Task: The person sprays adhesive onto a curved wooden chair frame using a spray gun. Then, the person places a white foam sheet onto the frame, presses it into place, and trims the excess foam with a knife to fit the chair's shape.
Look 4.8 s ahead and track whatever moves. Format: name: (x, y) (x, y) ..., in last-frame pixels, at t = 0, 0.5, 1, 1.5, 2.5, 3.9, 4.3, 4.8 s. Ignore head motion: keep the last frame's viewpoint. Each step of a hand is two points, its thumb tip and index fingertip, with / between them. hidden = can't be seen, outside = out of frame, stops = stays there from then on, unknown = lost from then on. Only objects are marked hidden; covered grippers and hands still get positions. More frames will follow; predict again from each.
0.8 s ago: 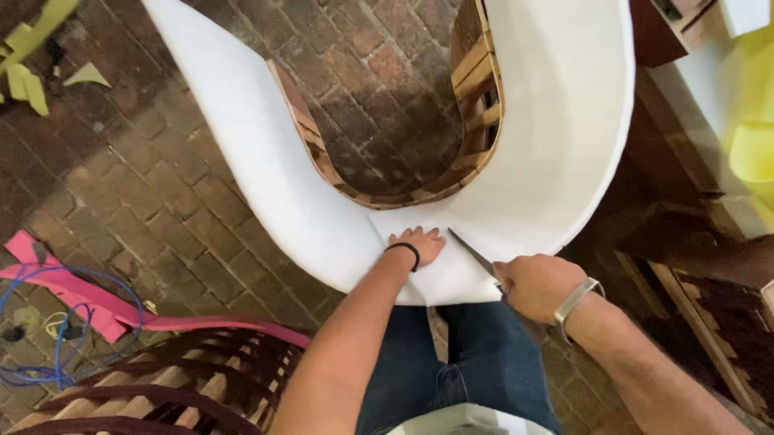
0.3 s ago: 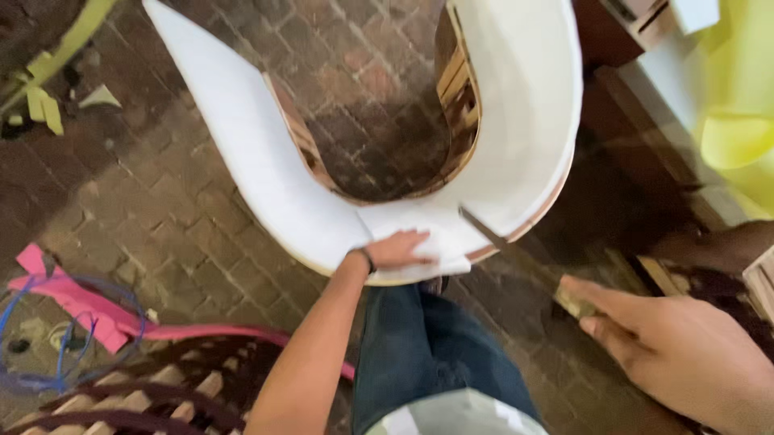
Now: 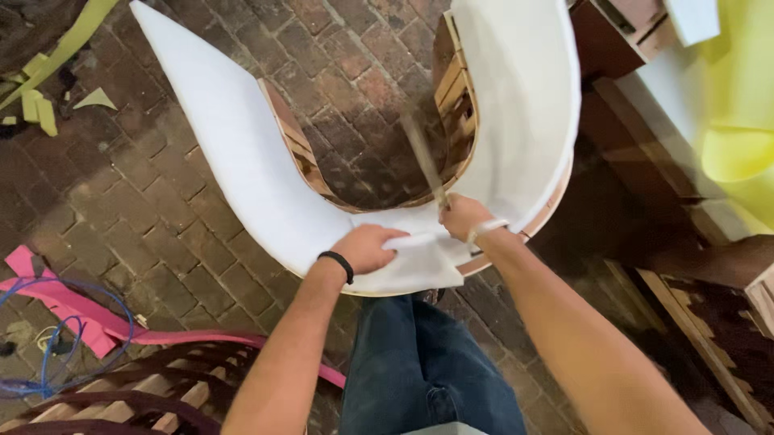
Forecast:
long knife: (427, 163) (437, 182) (442, 182) (441, 191) (419, 193) (433, 225) (458, 261) (430, 167)
wide white foam offcut: (409, 251) (304, 98) (326, 134) stops
thin white foam strip: hidden hidden hidden hidden hidden (422, 224) (433, 205) (402, 205)
left hand: (387, 252)/(402, 236) (360, 186)/(356, 166) (445, 223)/(444, 216) (421, 215)/(422, 213) (414, 223)/(409, 216) (405, 230)/(414, 221) (424, 236)/(432, 220) (405, 204)/(407, 213)
right hand: (444, 214)/(448, 217) (450, 217)/(451, 224) (454, 229)/(458, 224) (461, 233)/(460, 228) (436, 205)/(434, 209) (456, 243)/(448, 240) (484, 287)/(479, 280) (476, 217)/(483, 217)

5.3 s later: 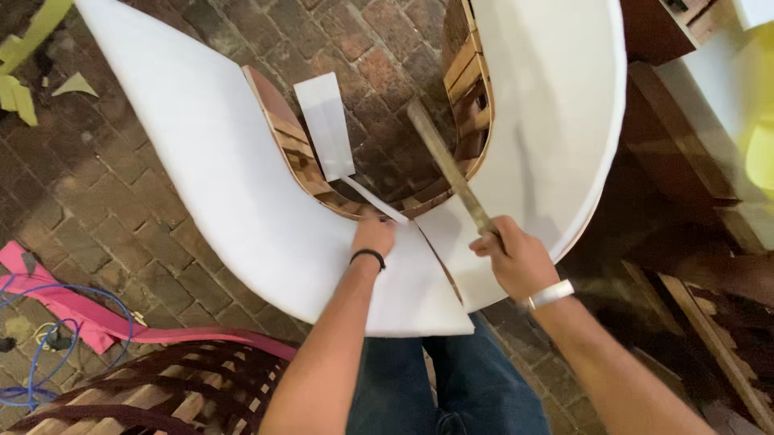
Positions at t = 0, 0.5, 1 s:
long knife: (455, 176) (479, 127) (451, 175)
thin white foam strip: (375, 199) (412, 183) (412, 183)
left hand: (392, 218)/(388, 220) (450, 281)/(463, 260) (463, 306)/(472, 291)
right hand: (491, 240)/(491, 237) (490, 216)/(495, 206) (489, 244)/(492, 240)

